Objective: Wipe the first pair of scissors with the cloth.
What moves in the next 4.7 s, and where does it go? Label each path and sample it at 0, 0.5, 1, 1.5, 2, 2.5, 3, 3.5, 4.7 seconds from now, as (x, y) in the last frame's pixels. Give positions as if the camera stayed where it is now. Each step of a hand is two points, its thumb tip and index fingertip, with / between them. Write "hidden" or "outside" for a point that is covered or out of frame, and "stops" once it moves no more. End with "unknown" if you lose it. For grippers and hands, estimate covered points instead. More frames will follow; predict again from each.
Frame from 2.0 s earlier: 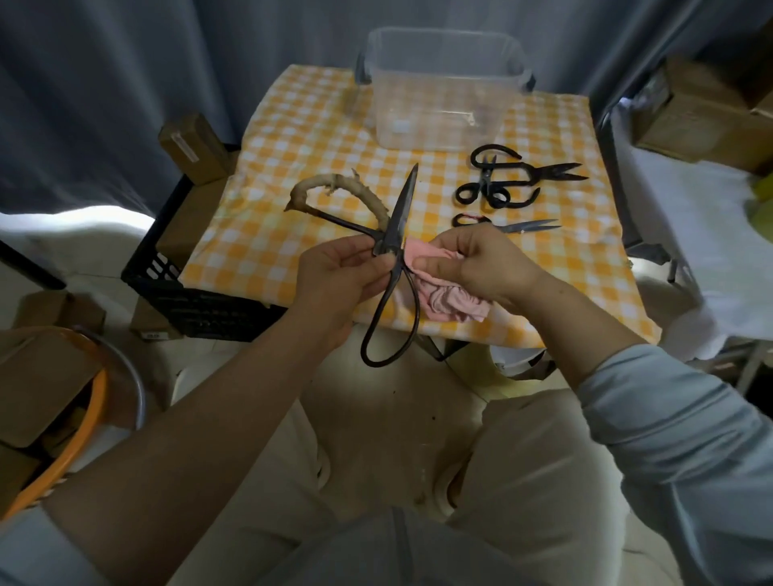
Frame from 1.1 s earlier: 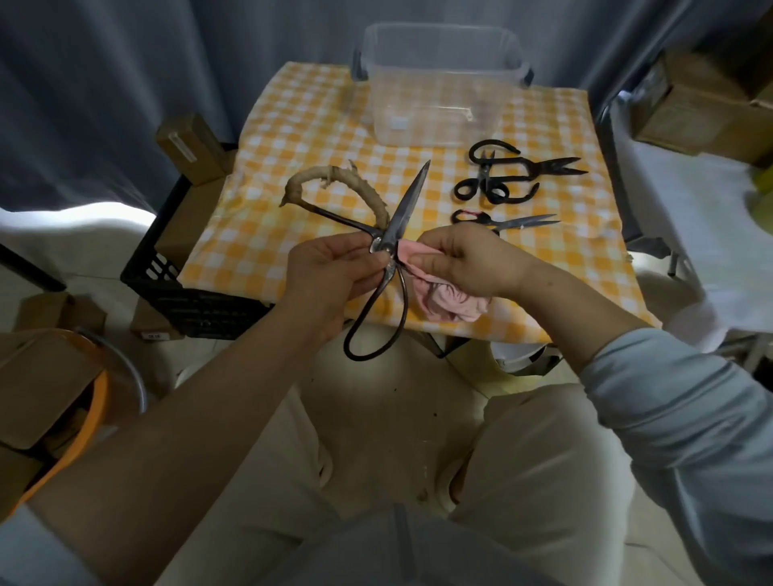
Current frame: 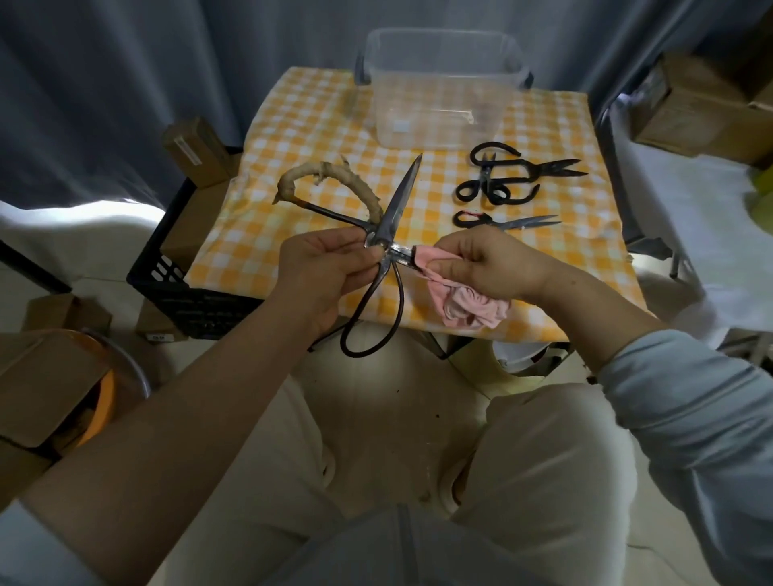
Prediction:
large black scissors with one tan-wrapped handle: (380, 239) (379, 240) (359, 233) (378, 257) (375, 270) (383, 263) (382, 262) (382, 262) (376, 260)
pink cloth: (459, 295) (489, 298) (523, 272) (430, 293) (440, 311) (453, 321) (455, 320) (446, 319) (465, 322)
left hand: (378, 252)/(368, 234) (377, 253)/(365, 239) (357, 248)/(345, 233) (377, 269)/(369, 255) (378, 281)/(365, 272) (385, 273)/(375, 256) (385, 275)/(378, 259) (386, 273)/(371, 259) (378, 273)/(368, 259)
right hand: (428, 263)/(434, 279) (454, 266)/(464, 282) (492, 235)/(493, 243) (403, 254)/(392, 245) (434, 294)/(420, 289) (446, 306)/(442, 309) (443, 287)/(438, 290) (428, 281)/(426, 285) (461, 286)/(457, 283)

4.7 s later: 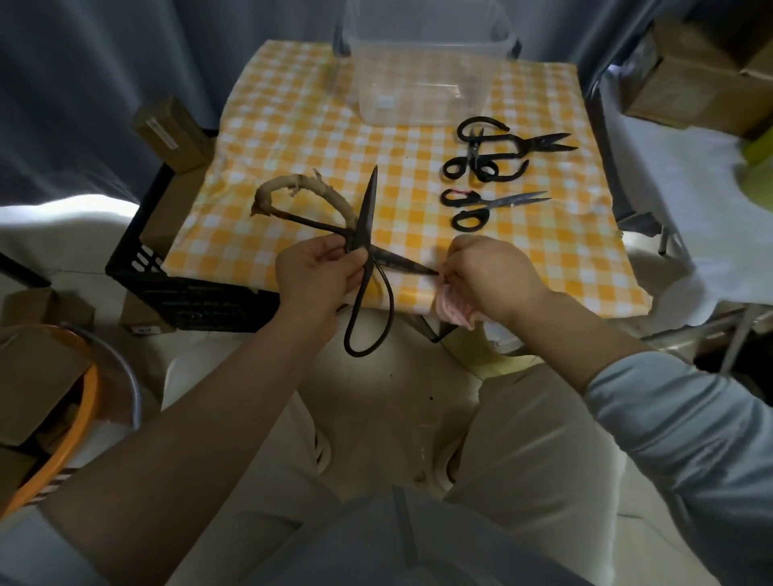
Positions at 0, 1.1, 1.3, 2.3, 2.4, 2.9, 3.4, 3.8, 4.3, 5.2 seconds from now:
large black scissors with one tan-wrapped handle: (360, 242) (367, 251) (363, 246) (357, 235) (355, 233) (365, 233) (360, 231) (348, 230) (342, 223) (337, 217)
pink cloth: (454, 303) (434, 299) (434, 292) (408, 259) (399, 262) (409, 276) (408, 278) (414, 270) (406, 256) (432, 233)
left hand: (362, 254)/(352, 240) (368, 264)/(360, 250) (367, 259)/(356, 246) (356, 254)/(345, 240) (354, 252)/(347, 238) (369, 248)/(364, 232) (361, 247)/(360, 233) (352, 242)/(343, 230) (347, 237)/(340, 224) (342, 229)/(327, 220)
right hand: (449, 266)/(445, 263) (432, 282)/(415, 286) (426, 267)/(413, 272) (397, 237)/(379, 219) (395, 269)/(374, 233) (382, 225)/(394, 240) (386, 238)/(388, 232) (398, 236)/(396, 234) (416, 230)/(414, 228) (441, 193)/(421, 204)

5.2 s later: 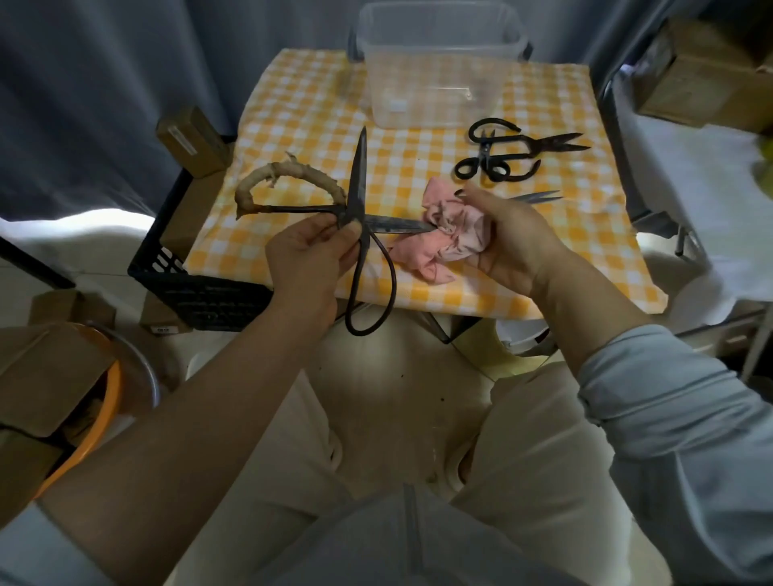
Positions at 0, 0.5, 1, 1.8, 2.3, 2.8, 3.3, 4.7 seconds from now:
large black scissors with one tan-wrapped handle: (353, 216) (364, 223) (379, 228) (391, 234) (396, 234) (395, 234) (390, 224) (389, 239)
pink cloth: (444, 232) (443, 248) (412, 251) (414, 257) (419, 257) (424, 273) (429, 270) (421, 234)
left hand: (357, 228)/(343, 220) (367, 235)/(355, 227) (382, 243)/(374, 230) (394, 250)/(375, 238) (398, 252)/(380, 239) (395, 250)/(385, 236) (390, 241)/(376, 225) (389, 256)/(381, 242)
right hand: (454, 193)/(433, 204) (456, 204)/(452, 196) (407, 240)/(399, 233) (404, 240)/(413, 235) (407, 244)/(416, 238) (416, 243)/(426, 240) (411, 237)/(421, 233) (417, 221)/(422, 215)

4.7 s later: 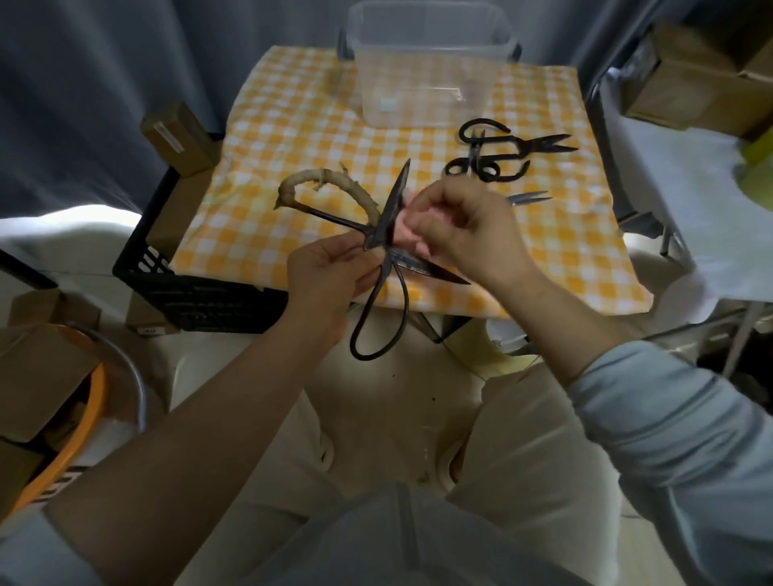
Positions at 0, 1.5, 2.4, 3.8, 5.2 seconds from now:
large black scissors with one tan-wrapped handle: (379, 238) (378, 248) (387, 249) (388, 256) (382, 255)
pink cloth: (412, 233) (394, 248) (417, 238) (418, 240) (407, 225)
left hand: (379, 256)/(372, 241) (378, 266)/(364, 244) (383, 270)/(371, 234) (385, 276)/(372, 239) (378, 274)/(373, 247)
right hand: (407, 220)/(413, 214) (386, 235)/(394, 240) (406, 202)/(408, 206) (411, 200)/(405, 217) (413, 186)/(407, 211)

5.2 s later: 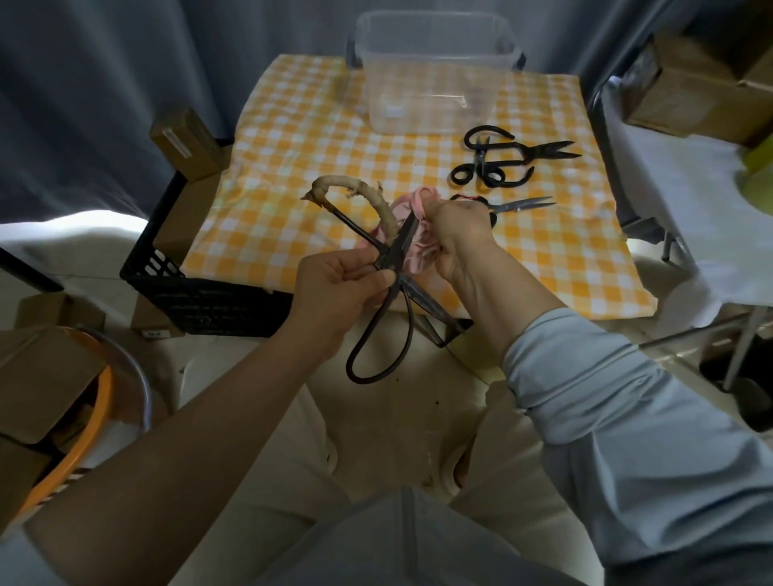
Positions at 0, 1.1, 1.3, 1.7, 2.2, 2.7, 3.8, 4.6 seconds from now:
large black scissors with one tan-wrapped handle: (391, 259) (389, 254) (361, 196) (371, 188) (386, 214) (383, 247) (377, 259) (376, 265)
pink cloth: (414, 230) (424, 238) (453, 228) (468, 265) (450, 298) (509, 286) (449, 309) (449, 303)
left hand: (387, 277)/(382, 250) (385, 272)/(373, 246) (360, 210)/(368, 176) (344, 199)/(362, 192) (347, 217)/(333, 187) (350, 239)/(344, 219) (376, 268)/(368, 250) (377, 273)/(366, 257)
right hand: (421, 191)/(414, 215) (420, 195)/(425, 223) (457, 176)/(461, 207) (462, 173)/(440, 216) (435, 240)/(438, 256) (451, 234)/(468, 246) (373, 264)/(370, 257) (388, 250)/(388, 254)

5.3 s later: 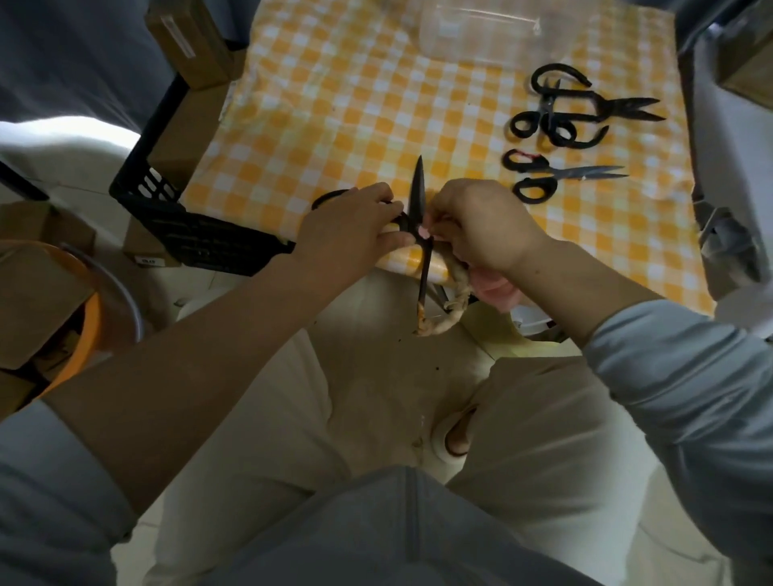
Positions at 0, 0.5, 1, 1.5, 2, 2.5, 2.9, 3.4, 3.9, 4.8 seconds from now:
large black scissors with one tan-wrapped handle: (414, 226) (415, 226) (416, 224) (413, 225) (419, 228) (440, 180) (419, 187) (424, 184) (432, 188) (432, 172)
pink cloth: (493, 288) (494, 284) (495, 275) (492, 284) (503, 337) (470, 326) (600, 262) (477, 209) (475, 216) (463, 209)
left hand: (413, 230)/(399, 210) (414, 227)/(400, 208) (409, 231)/(396, 203) (412, 230)/(398, 204) (415, 224)/(400, 199) (426, 181)/(417, 205) (424, 182)/(422, 189) (427, 199)/(423, 188) (430, 195)/(431, 190) (430, 182)/(422, 172)
right hand: (437, 217)/(427, 220) (437, 231)/(426, 232) (433, 209)/(423, 213) (414, 221)/(424, 228) (439, 286)/(484, 294) (448, 246)/(471, 281) (551, 143)/(558, 176) (471, 195)/(459, 175) (462, 207)/(461, 147) (461, 165)/(462, 194)

